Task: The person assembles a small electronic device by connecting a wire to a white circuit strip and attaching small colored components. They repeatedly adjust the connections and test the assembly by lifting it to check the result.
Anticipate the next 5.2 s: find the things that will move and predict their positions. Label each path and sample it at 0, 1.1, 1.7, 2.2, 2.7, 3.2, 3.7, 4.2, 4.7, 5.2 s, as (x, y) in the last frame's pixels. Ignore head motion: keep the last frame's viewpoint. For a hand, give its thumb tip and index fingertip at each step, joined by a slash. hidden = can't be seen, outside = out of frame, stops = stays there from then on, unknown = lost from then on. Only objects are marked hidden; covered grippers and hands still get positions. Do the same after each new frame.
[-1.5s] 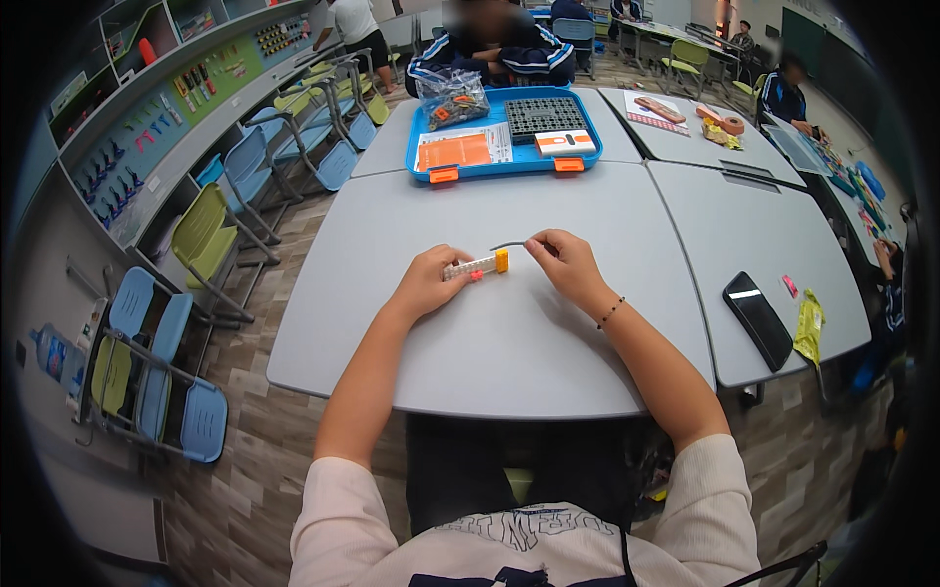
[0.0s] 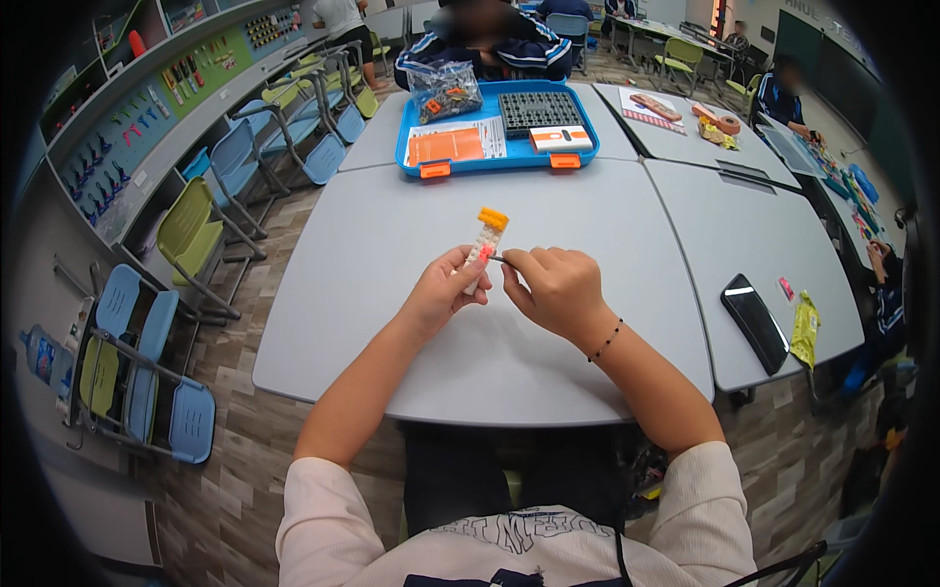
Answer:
white brick strip with orange and pink pieces: (483, 247) (487, 260) (465, 234) (607, 166) (769, 208) (642, 138) (652, 212) (729, 151) (565, 169) (702, 188)
thin gray flexible wire: (499, 258) (502, 270) (502, 249) (640, 160) (728, 163) (685, 147) (690, 148) (694, 149) (633, 156) (660, 151)
left hand: (479, 256)/(491, 260) (490, 272)/(500, 278) (459, 244)/(466, 238) (448, 241)/(461, 238) (451, 243)/(462, 243) (456, 251)/(467, 252) stops
right hand: (513, 265)/(522, 271) (507, 279)/(510, 281) (528, 246)/(520, 272) (643, 162)/(626, 171) (690, 161)/(678, 174) (704, 158)/(682, 167) (671, 166)/(658, 181) (679, 167)/(666, 185) (664, 167)/(649, 181) (652, 172)/(636, 191)

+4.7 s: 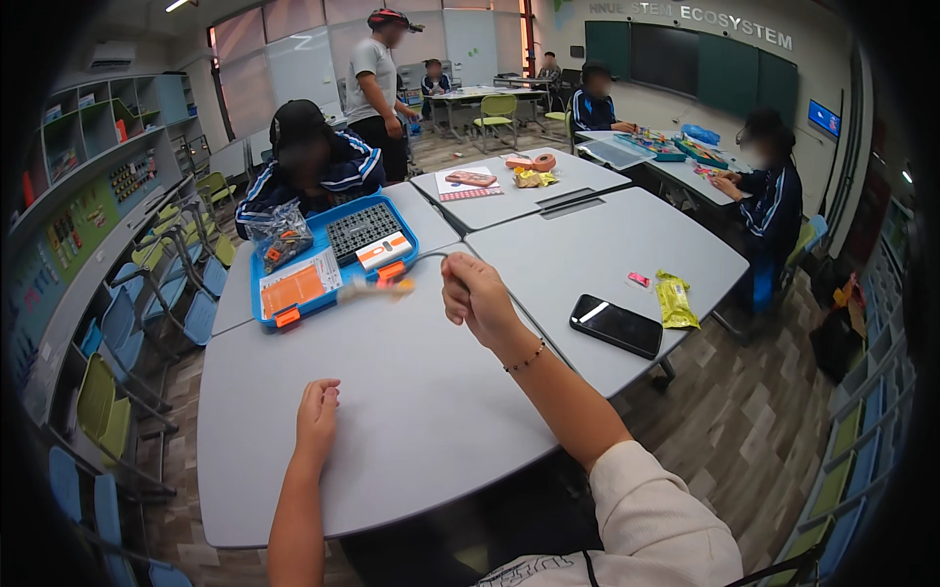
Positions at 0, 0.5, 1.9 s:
white brick strip with orange and pink pieces: (376, 289) (499, 252) (363, 415)
thin gray flexible wire: (429, 254) (450, 239) (367, 371)
left hand: (330, 389)/(337, 385) (328, 388)/(336, 384) (350, 401)/(359, 397)
right hand: (459, 251)/(449, 269) (448, 261)/(441, 283) (385, 361)/(388, 374)

